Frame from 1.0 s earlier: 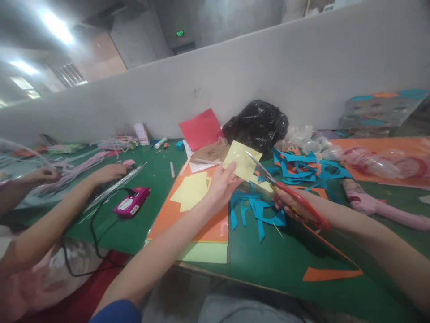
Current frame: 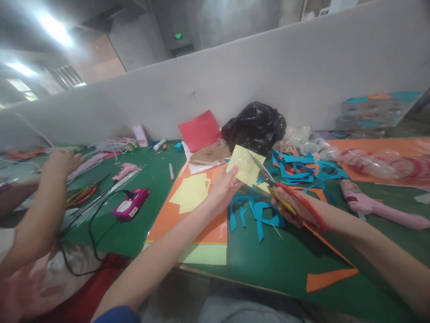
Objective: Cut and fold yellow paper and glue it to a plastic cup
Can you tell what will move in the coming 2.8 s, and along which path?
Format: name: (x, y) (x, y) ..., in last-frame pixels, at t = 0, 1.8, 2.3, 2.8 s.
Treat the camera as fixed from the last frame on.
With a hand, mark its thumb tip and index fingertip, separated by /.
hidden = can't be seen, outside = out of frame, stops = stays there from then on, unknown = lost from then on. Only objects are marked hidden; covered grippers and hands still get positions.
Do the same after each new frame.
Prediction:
left hand: (239, 165)/(240, 160) (238, 161)/(230, 154) (237, 162)/(234, 158) (238, 163)/(235, 157)
right hand: (271, 188)/(274, 208) (270, 197)/(277, 204) (271, 190)/(278, 207) (271, 194)/(280, 209)

